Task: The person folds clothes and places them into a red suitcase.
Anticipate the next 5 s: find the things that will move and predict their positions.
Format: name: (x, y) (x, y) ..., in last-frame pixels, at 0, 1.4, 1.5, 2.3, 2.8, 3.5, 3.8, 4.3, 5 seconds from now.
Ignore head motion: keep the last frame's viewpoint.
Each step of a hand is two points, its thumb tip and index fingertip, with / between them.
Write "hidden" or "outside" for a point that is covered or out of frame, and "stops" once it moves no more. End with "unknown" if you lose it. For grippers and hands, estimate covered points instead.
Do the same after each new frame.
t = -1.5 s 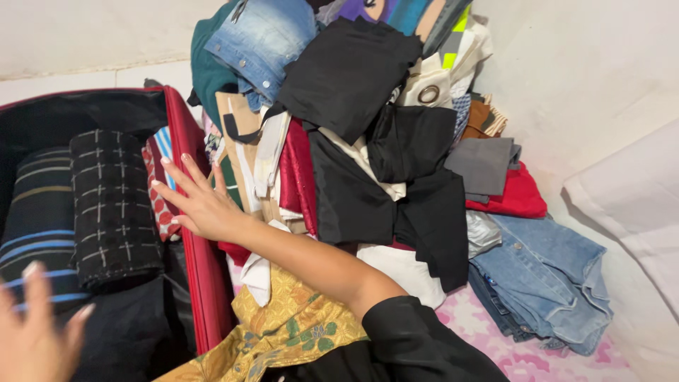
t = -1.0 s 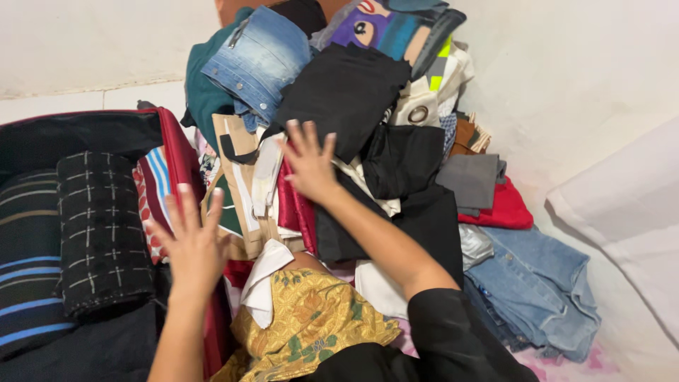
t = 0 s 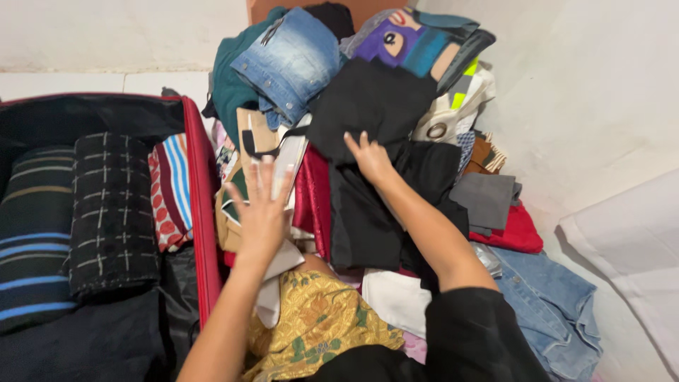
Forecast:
black folded garment: (371, 109) (371, 183) (371, 181) (363, 272) stops
purple cartoon-print blanket: (422, 48) (419, 54) (422, 53) (354, 58) (236, 260) (215, 320) stops
gray fluffy towel: (361, 34) (361, 34) (361, 34) (434, 88) (331, 155) (373, 124) (176, 241) (158, 219) (148, 221)
left hand: (291, 212)/(289, 168) (390, 198)/(373, 154) (389, 197)/(372, 153) (246, 178)/(239, 162) (264, 240)/(225, 216) (228, 257)/(203, 231) (188, 291)/(134, 207) (66, 297)/(41, 257) outside
right hand: (363, 153)/(348, 133) (420, 98)/(450, 88) (427, 87)/(464, 80) (383, 148)/(373, 144) (381, 233)/(372, 216) (405, 99)/(394, 94) (211, 251)/(156, 229) (168, 97)/(134, 80) (187, 94)/(177, 69)

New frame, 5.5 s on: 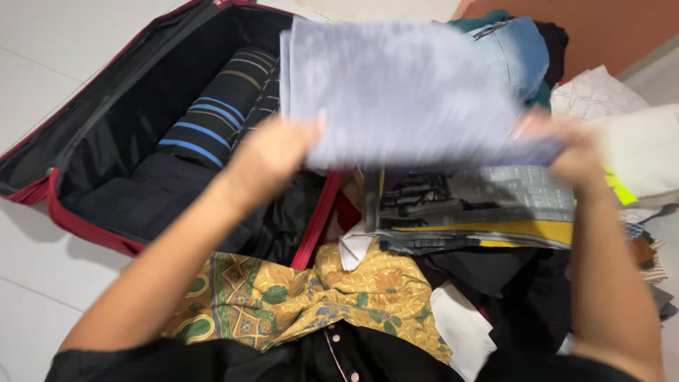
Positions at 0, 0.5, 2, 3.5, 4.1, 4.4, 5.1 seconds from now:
gray fluffy towel: (403, 95) (386, 187) (386, 163) (383, 168) (380, 167) (377, 155) (319, 100)
left hand: (299, 146)/(317, 126) (307, 239)/(327, 225) (338, 196)/(352, 173) (317, 154)/(329, 160) (316, 159)/(326, 158) (307, 144)/(313, 137) (295, 139)/(293, 136)
right hand: (527, 144)/(527, 143) (473, 233)/(448, 224) (445, 191)/(433, 174) (453, 152)/(462, 139) (443, 148)/(439, 138) (439, 131)/(438, 119) (334, 47)/(334, 28)

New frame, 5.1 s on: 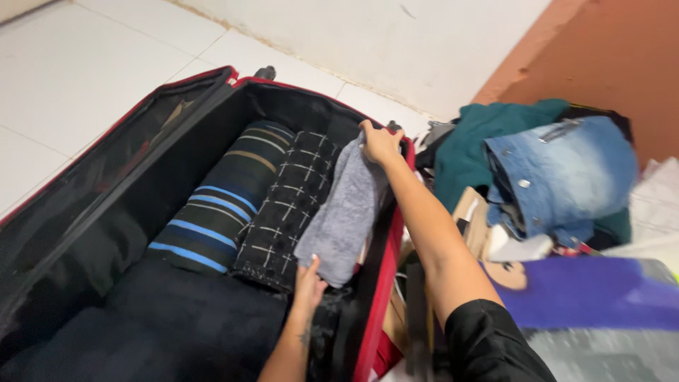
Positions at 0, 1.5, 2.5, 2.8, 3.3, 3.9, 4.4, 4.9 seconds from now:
purple cartoon-print blanket: (584, 318) (584, 318) (584, 318) (584, 318) (528, 344) outside outside outside
left hand: (316, 256)/(312, 247) (353, 263)/(337, 220) (327, 285)/(309, 282) (302, 296)/(285, 285) (401, 297)/(401, 281) outside/(591, 323) outside outside
right hand: (362, 148)/(363, 127) (331, 187)/(329, 169) (337, 197)/(337, 187) (457, 237)/(458, 226) (667, 318)/outside outside outside unknown

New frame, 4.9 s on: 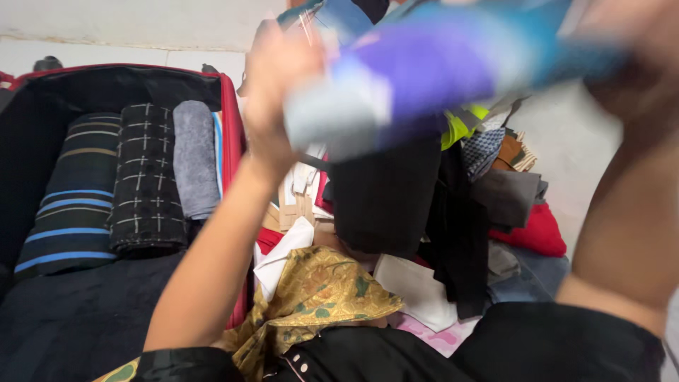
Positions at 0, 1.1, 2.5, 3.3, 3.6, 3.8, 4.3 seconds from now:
purple cartoon-print blanket: (446, 69) (385, 179) (383, 198) (383, 174) (378, 161) (377, 151) (329, 151)
left hand: (316, 104)/(311, 85) (334, 202)/(334, 196) (343, 253)/(335, 221) (330, 181)/(322, 176) (307, 187)/(300, 182) (343, 194)/(342, 186) (330, 157)/(289, 129)

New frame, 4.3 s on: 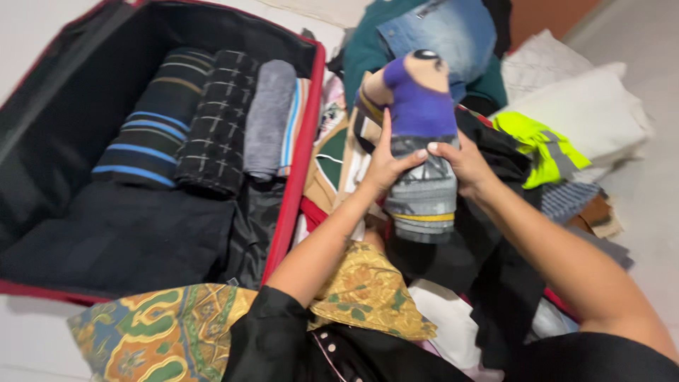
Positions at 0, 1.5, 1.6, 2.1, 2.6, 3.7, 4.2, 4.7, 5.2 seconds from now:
purple cartoon-print blanket: (419, 146) (206, 166) (182, 153) (174, 146) (246, 119) (288, 86) (282, 98) stops
left hand: (421, 153)/(384, 111) (198, 179)/(227, 147) (168, 166)/(203, 133) (148, 157)/(183, 135) (247, 156)/(209, 104) (295, 122)/(290, 105) (288, 133)/(270, 102) (287, 130)/(290, 111) (288, 136)/(291, 123)
right hand: (433, 146)/(429, 128) (257, 136)/(231, 87) (235, 123)/(212, 94) (215, 110)/(192, 84) (261, 88)/(260, 74) (282, 90)/(286, 84) (274, 83)/(288, 52) (281, 85)/(301, 61) (281, 82)/(287, 58)

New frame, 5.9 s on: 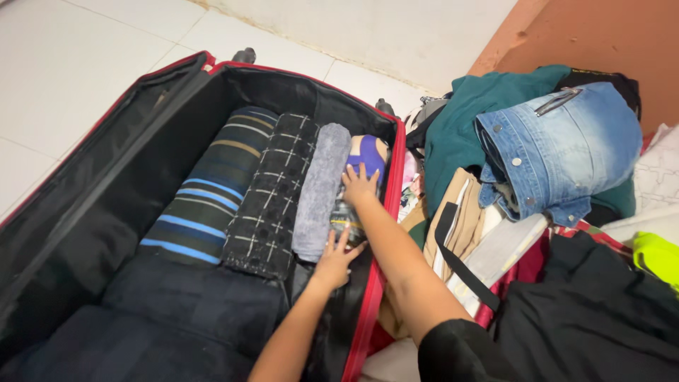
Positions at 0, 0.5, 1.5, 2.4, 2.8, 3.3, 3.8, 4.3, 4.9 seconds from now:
purple cartoon-print blanket: (358, 189) (385, 189) stops
left hand: (347, 270)/(363, 244) (304, 286)/(290, 243) outside outside outside/(433, 357) outside/(415, 364) outside outside outside
right hand: (341, 197)/(342, 176) (347, 271)/(353, 238) (440, 368)/(508, 328) outside/(396, 368) outside/(487, 338) outside outside outside outside

